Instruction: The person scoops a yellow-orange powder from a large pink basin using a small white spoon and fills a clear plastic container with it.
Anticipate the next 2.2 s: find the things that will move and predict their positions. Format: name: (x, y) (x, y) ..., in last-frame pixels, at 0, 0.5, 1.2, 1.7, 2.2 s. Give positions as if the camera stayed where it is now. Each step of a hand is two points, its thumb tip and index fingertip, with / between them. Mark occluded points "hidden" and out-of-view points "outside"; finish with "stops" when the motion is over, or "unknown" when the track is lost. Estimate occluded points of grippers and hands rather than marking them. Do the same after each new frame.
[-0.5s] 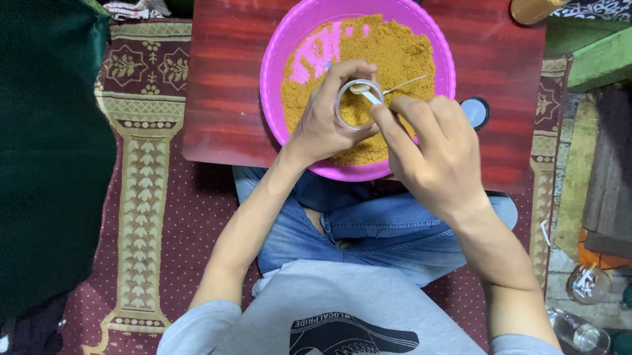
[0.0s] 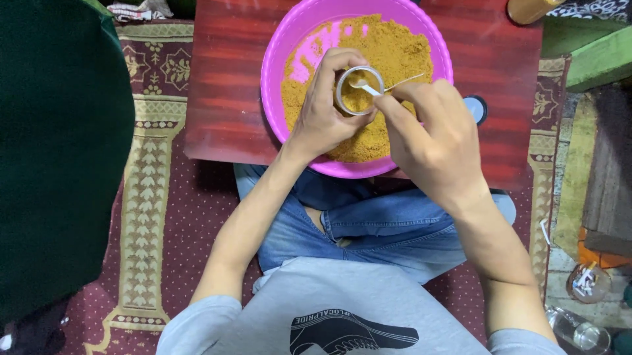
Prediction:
clear plastic jar: (359, 92) (360, 97) (358, 90) (342, 78) (335, 76)
small white spoon: (367, 88) (366, 89) (389, 78) (398, 74) (382, 94)
left hand: (377, 110)/(362, 63) (382, 115)/(364, 69) (383, 113)/(362, 59) (371, 93)/(343, 52) (365, 87)/(335, 51)
right hand: (396, 106)/(380, 94) (391, 109)/(378, 96) (434, 92)/(431, 76) (419, 72)/(412, 68) (408, 90)/(393, 87)

